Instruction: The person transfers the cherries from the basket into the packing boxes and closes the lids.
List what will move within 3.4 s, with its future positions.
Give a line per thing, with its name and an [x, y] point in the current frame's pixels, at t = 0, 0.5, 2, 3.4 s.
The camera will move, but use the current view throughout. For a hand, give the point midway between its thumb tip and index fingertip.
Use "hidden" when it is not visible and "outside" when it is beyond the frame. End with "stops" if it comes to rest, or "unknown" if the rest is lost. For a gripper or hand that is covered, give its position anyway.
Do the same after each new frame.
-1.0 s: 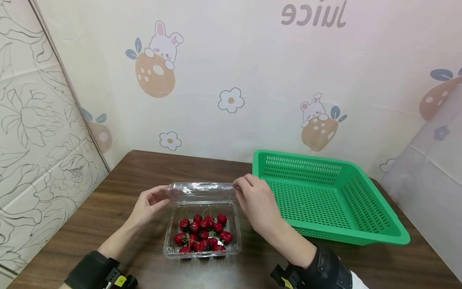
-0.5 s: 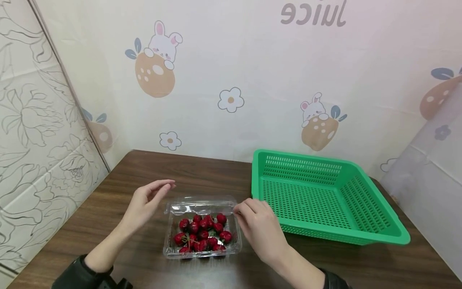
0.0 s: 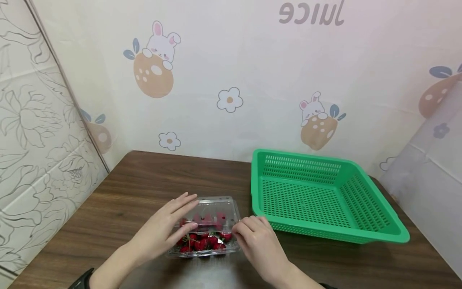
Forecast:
left hand: [203, 215] [207, 230] [207, 239] unknown
right hand: [240, 235] [242, 246] [246, 243] unknown

